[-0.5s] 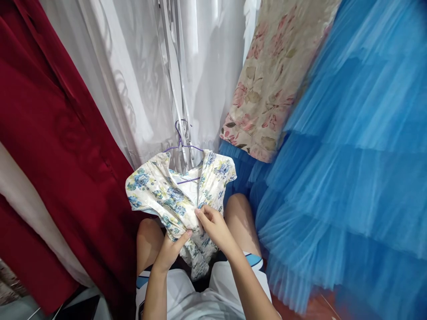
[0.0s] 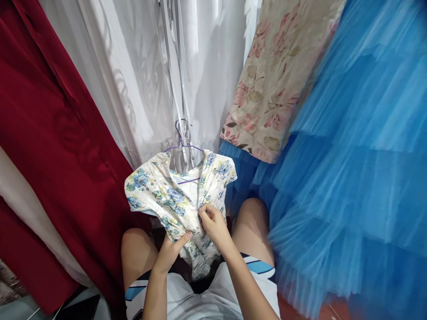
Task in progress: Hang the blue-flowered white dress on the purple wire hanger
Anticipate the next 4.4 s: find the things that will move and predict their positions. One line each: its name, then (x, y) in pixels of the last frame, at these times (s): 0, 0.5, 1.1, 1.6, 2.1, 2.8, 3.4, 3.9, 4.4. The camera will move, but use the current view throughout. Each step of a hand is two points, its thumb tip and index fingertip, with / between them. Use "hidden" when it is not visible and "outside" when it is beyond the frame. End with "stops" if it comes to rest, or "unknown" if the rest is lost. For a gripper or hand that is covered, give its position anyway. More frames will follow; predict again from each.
blue-flowered white dress: (185, 208) (187, 208) (187, 205) (190, 204) (189, 203) (190, 208) (186, 205) (199, 206) (194, 225)
purple wire hanger: (182, 148) (182, 148) (182, 148) (182, 148) (182, 148) (182, 148) (182, 148) (179, 154) (171, 154)
left hand: (190, 232)/(187, 219) (185, 223)/(174, 217) (202, 226)/(204, 226) (199, 214)/(198, 208) (186, 159)/(187, 160) (186, 156)/(188, 157) (157, 140)/(160, 141) (146, 198)/(148, 197) unknown
right hand: (199, 208)/(202, 218) (199, 213)/(200, 224) (194, 177)/(194, 185) (191, 153)/(190, 158) (190, 163)/(193, 167) (191, 156)/(191, 163) (192, 172)/(197, 180) (206, 201)/(206, 209) (197, 219)/(200, 222)

